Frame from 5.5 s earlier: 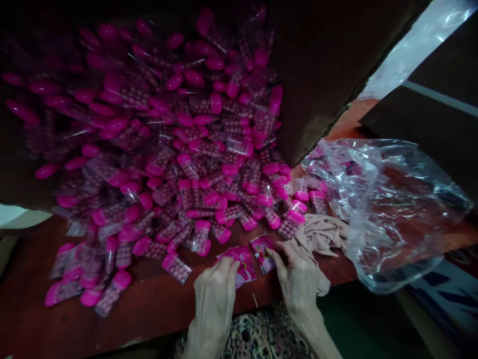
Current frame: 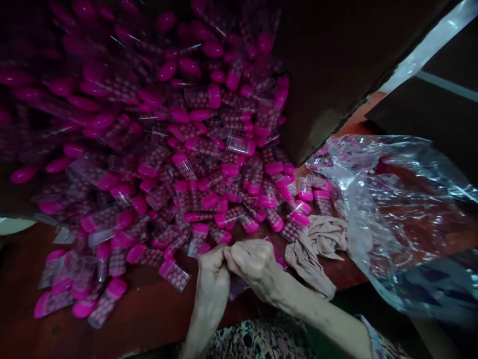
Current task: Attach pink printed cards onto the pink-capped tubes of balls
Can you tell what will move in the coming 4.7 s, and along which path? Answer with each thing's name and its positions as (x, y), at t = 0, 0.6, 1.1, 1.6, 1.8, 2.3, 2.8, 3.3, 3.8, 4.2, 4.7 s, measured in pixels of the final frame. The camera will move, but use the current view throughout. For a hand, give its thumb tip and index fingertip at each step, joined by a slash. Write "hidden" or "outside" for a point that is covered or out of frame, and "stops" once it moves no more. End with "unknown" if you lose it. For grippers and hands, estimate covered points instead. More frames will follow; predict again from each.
pink printed card: hidden (237, 252) (224, 252) (208, 287) (202, 290) (196, 288) (198, 289) (199, 291) stops
pink printed card: hidden hidden hidden hidden hidden (225, 273) (229, 277) (229, 276) (227, 266) (199, 267) (189, 259)
left hand: (234, 254)/(239, 273) (232, 250)/(235, 266) (227, 253)/(230, 257) (206, 279)/(207, 280) (198, 281)/(188, 271) (194, 281)/(186, 287) (188, 287)/(189, 291) (225, 280)/(220, 264) (225, 260)/(219, 259) (198, 261)/(191, 262) (176, 245)/(175, 246)
right hand: (233, 244)/(240, 263) (244, 217)/(240, 239) (232, 251)/(237, 269) (217, 286)/(217, 291) (211, 288)/(211, 291) (210, 289)/(217, 294) (241, 273)/(241, 269) (249, 286)/(240, 282) (230, 270)/(235, 285) (209, 278)/(211, 295) (208, 252)/(212, 234)

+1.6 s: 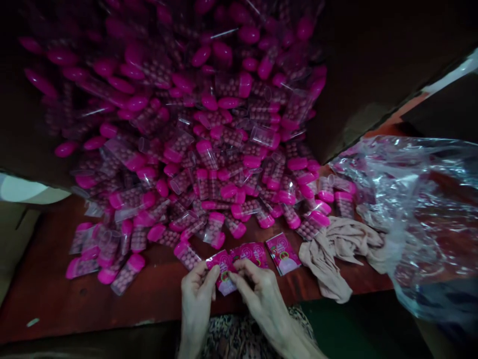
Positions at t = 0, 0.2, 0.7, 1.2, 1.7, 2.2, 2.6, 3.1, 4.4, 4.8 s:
pink printed card: (222, 272) (215, 275) (210, 272) (212, 273) (212, 274) stops
pink printed card: hidden hidden (239, 261) (242, 266) (244, 264) (246, 252) (218, 251) (207, 243) (216, 247) (205, 240)
left hand: (221, 264)/(220, 266) (212, 265)/(201, 256) (207, 266)/(198, 271) (202, 270)/(202, 274) (240, 267)/(235, 252) (244, 247)/(238, 245) (217, 245)/(209, 246) (198, 227)/(194, 229) (203, 236)/(200, 240) (191, 229)/(190, 232)
right hand: (231, 272)/(230, 277) (225, 274)/(223, 276) (224, 274)/(229, 280) (255, 263)/(253, 260) (264, 276)/(255, 270) (248, 257)/(252, 272) (230, 260)/(228, 278) (228, 237)/(232, 221) (247, 227)/(239, 233) (248, 211)/(246, 202)

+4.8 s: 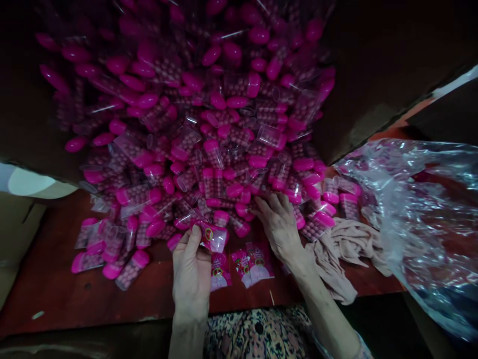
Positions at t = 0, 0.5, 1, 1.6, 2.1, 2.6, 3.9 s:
pink printed card: (212, 237) (210, 231) (214, 228) (216, 223) (216, 221) (220, 217) (223, 221)
pink-capped tube of balls: (249, 210) (261, 212) (244, 243) (248, 242) (246, 243) (245, 243) (240, 239)
left hand: (199, 225)/(197, 228) (196, 220)/(195, 222) (201, 218)/(203, 221) (229, 226)/(219, 230) (235, 226)/(229, 225) (231, 222)/(234, 222) (235, 228)/(236, 235)
right hand: (254, 209)/(251, 201) (254, 220)/(263, 212) (239, 251)/(250, 241) (242, 250)/(251, 241) (241, 252)/(249, 243) (243, 251)/(253, 243) (236, 249)/(244, 232)

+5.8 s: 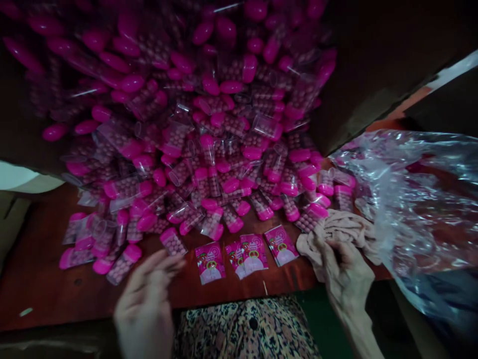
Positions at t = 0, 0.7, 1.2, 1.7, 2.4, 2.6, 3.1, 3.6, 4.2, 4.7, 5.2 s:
pink printed card: (238, 259) (245, 256) (254, 249) (261, 238) (260, 242) (258, 240) (241, 240) (210, 240) (198, 232) (212, 229) (212, 230)
left hand: (181, 267)/(180, 257) (230, 253)/(231, 249) (251, 237)/(247, 239) (253, 247)/(251, 232) (263, 241)/(263, 236) (258, 233)/(256, 234) (234, 227)/(232, 233) (199, 220)/(197, 225) (186, 212)/(190, 214) (198, 212)/(202, 214) (197, 210)/(200, 217)
right hand: (322, 242)/(325, 247) (267, 252)/(258, 250) (266, 250)/(270, 233) (282, 238)/(282, 241) (270, 242)/(270, 253) (259, 249)/(261, 244) (251, 238)/(261, 264) (249, 209)/(246, 201) (253, 204)/(246, 196) (252, 258)/(239, 243) (237, 254)/(241, 228)

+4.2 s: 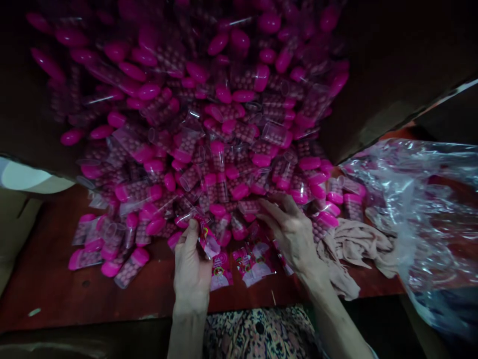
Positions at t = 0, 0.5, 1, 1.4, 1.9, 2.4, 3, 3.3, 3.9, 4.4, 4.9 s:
pink printed card: (208, 239) (221, 237) (222, 238) (230, 239) (239, 237) (236, 232) (228, 228) (235, 231) (235, 228) (231, 230) (231, 230)
pink-capped tube of balls: hidden (251, 270) (244, 268) (246, 266) (246, 278) (251, 270) (247, 259) (246, 261) (247, 257) (244, 261) (240, 261)
left hand: (195, 219)/(199, 221) (208, 219)/(211, 220) (207, 217)/(209, 223) (216, 219)/(217, 229) (238, 223)/(234, 227) (253, 247)/(248, 240) (243, 236)/(239, 233) (253, 245)/(246, 240) (248, 238)/(249, 243) (237, 239)/(241, 245) (232, 241)/(242, 246)
right hand: (262, 211)/(255, 203) (264, 268)/(251, 252) (248, 264)/(252, 237) (251, 262)/(247, 247) (248, 272)/(249, 240) (253, 257)/(259, 237) (259, 274)/(249, 262) (259, 277)/(248, 267) (257, 268)/(248, 262) (252, 269)/(244, 268) (249, 271)/(242, 267)

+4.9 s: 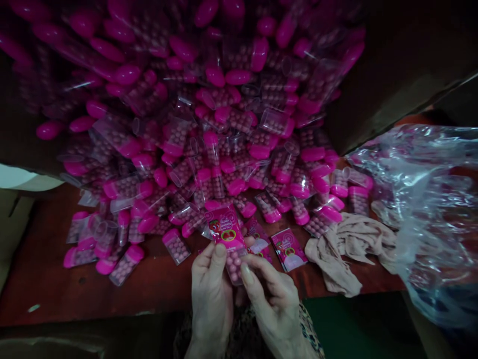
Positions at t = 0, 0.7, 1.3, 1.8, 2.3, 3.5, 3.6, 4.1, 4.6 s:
pink printed card: (225, 228) (230, 238) (235, 244) hidden hidden hidden hidden hidden hidden
pink-capped tube of balls: (235, 261) (245, 256) (240, 249) hidden hidden hidden hidden hidden hidden
pink printed card: hidden hidden hidden (242, 261) (242, 261) (243, 246) (242, 241) (227, 234) (205, 231)
left hand: (225, 241)/(236, 245) (235, 246)/(241, 259) (240, 255)/(249, 267) unknown
right hand: (244, 272)/(236, 267) (249, 259)/(248, 263) (247, 255)/(253, 267) (295, 251)/(297, 244) (333, 245)/(334, 245) (252, 251)/(256, 261) (253, 251)/(252, 263) (245, 244)/(237, 252) (256, 185)/(246, 174)

